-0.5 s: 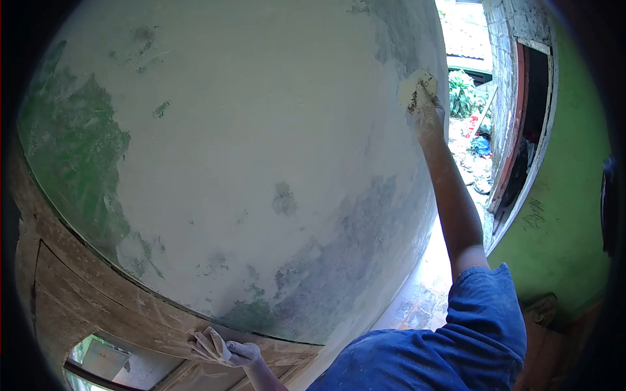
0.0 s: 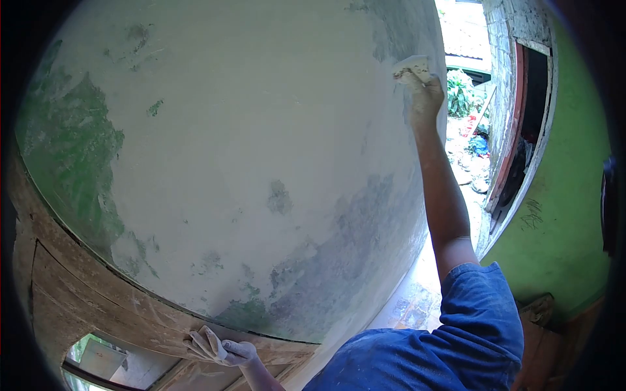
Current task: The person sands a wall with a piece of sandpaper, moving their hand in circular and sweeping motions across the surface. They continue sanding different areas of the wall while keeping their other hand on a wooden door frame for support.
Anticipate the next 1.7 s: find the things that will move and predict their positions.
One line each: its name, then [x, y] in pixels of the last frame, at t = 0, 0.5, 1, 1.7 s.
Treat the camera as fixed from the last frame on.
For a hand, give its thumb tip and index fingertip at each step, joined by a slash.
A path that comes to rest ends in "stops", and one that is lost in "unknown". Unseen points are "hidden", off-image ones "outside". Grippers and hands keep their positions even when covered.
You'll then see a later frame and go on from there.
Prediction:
pale piece of sandpaper: [413, 71] [396, 88] [404, 90] [399, 84]
right hand: [408, 75]/[414, 68] [392, 95]/[392, 87] [393, 99]/[394, 87] [391, 89]/[390, 79]

